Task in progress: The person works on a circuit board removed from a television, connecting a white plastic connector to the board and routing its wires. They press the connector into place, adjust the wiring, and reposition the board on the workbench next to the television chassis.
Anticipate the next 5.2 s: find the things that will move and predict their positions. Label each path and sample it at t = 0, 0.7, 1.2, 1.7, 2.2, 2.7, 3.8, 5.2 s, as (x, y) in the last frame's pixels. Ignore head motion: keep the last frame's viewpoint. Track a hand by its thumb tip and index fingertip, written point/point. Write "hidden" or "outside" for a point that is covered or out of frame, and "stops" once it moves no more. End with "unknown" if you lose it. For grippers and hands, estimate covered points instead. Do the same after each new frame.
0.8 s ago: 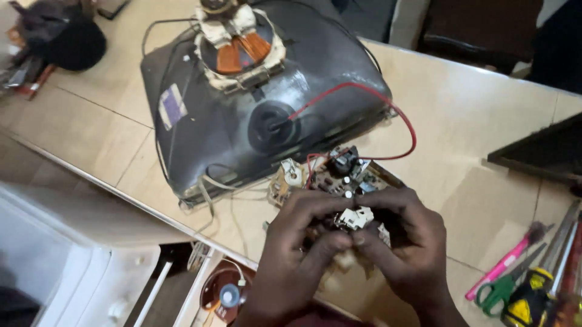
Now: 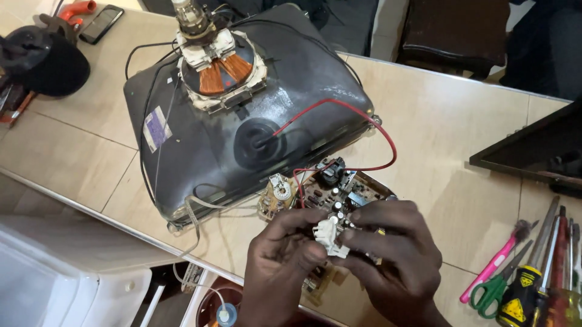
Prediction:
white plastic connector: (330, 236) (323, 251) (322, 244) (322, 247) (323, 244) (332, 247) (333, 272) (310, 231)
left hand: (322, 250)/(324, 220) (305, 256)/(321, 218) (313, 255)/(316, 225) (334, 270)/(323, 228) (328, 263)/(307, 223) (334, 260)/(320, 242) (325, 278)/(319, 235) (303, 239)/(297, 236)
right hand: (331, 256)/(352, 236) (347, 255)/(349, 248) (334, 249)/(342, 241) (336, 251)/(335, 215) (333, 249)/(328, 219) (340, 248)/(339, 225) (354, 248)/(347, 255) (316, 245)/(325, 229)

